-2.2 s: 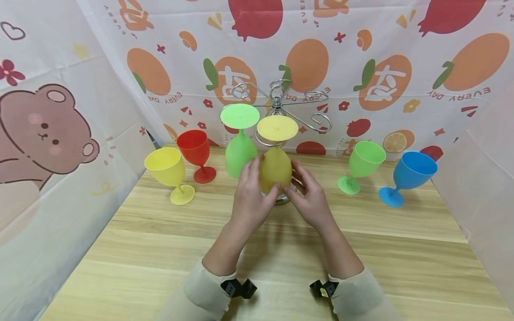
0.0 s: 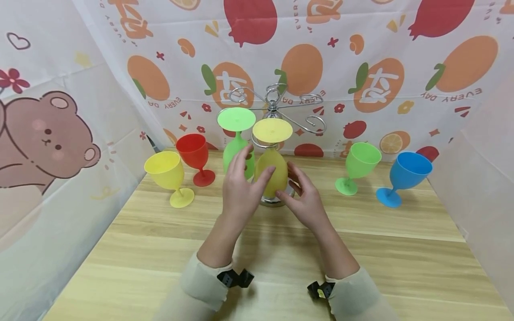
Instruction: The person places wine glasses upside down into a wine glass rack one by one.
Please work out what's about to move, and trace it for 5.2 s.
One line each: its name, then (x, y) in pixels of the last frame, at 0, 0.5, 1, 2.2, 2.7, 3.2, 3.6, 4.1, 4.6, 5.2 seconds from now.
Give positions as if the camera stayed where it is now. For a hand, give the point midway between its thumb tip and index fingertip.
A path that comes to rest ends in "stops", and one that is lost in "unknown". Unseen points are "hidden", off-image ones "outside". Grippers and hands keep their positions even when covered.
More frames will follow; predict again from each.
yellow plastic wine glass: (271, 163) (273, 164) (274, 164) (263, 164) (254, 161) (247, 158) (243, 155) (239, 150) stops
left hand: (249, 155) (262, 141) (262, 141) (245, 138) (234, 135) (225, 132) (220, 129) (213, 124) (211, 122) (227, 142)
right hand: (268, 177) (271, 175) (272, 175) (342, 147) (333, 146) (331, 146) (333, 147) (334, 148) stops

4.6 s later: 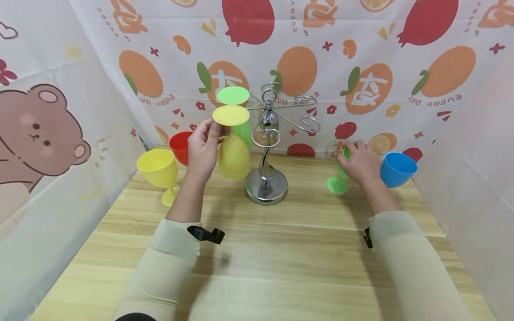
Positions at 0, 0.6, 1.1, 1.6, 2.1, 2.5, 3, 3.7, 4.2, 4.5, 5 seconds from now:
green plastic wine glass: (344, 163) (344, 164) (345, 164) (345, 163) (343, 164) (334, 171) (313, 177) (282, 171) stops
left hand: (208, 121) (223, 140) (224, 149) stops
right hand: (328, 149) (329, 149) (328, 151) (328, 150) (327, 151) (320, 157) (314, 156) (299, 155) (293, 163) stops

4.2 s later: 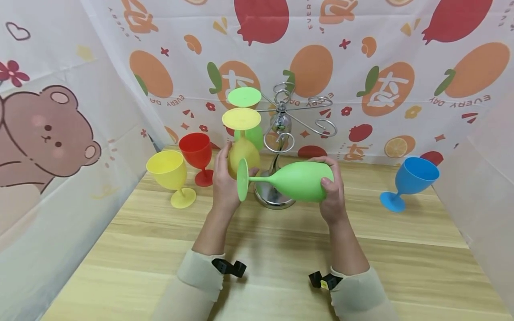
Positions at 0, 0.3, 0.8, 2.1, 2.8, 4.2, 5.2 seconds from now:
green plastic wine glass: (293, 181) (295, 181) (295, 181) (285, 177) (289, 175) (295, 164) (290, 164)
left hand: (230, 155) (231, 155) (226, 158) (260, 177) (261, 178) (273, 173) (270, 172)
right hand: (307, 169) (308, 168) (312, 171) (293, 184) (288, 185) (293, 174) (289, 173)

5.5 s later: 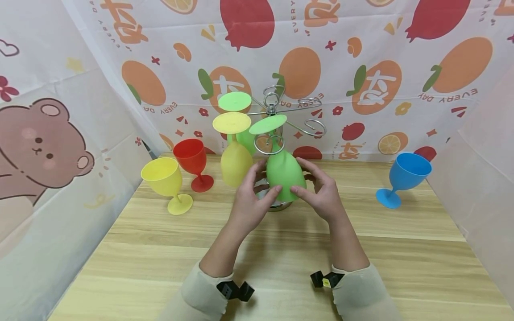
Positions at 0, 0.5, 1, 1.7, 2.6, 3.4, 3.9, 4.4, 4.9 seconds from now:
right hand: (281, 174) (279, 176) (277, 179) (276, 179) (272, 179) (269, 177) stops

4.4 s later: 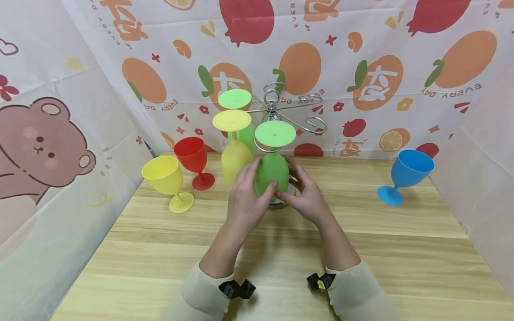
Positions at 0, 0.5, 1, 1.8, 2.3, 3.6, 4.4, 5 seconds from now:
left hand: (255, 171) (255, 171) (255, 171) (255, 170) (258, 163) (267, 154) (253, 136) (252, 135)
right hand: (267, 174) (266, 173) (267, 173) (268, 173) (270, 172) (381, 149) (379, 151) unknown

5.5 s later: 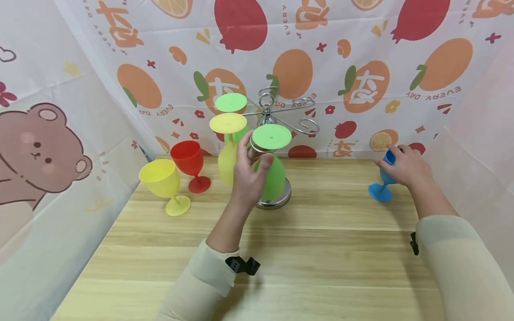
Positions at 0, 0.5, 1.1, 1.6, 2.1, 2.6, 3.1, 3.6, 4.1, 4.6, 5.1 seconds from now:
yellow plastic wine glass: (230, 154) (230, 154) (223, 147) (226, 120) (227, 115) (229, 112) stops
green plastic wine glass: (271, 168) (271, 168) (261, 167) (247, 163) (241, 159) (238, 156) stops
blue plastic wine glass: (390, 171) (389, 171) (390, 172) (390, 172) (389, 171) (389, 171) (389, 171) (379, 172) (343, 175) (324, 175) (312, 178)
chrome wine glass rack: (267, 121) (267, 121) (269, 136) (269, 148) stops
left hand: (248, 140) (250, 139) (234, 137) (218, 134) (209, 129) (205, 125) (208, 134) (223, 151) (223, 157) (223, 158) (214, 156)

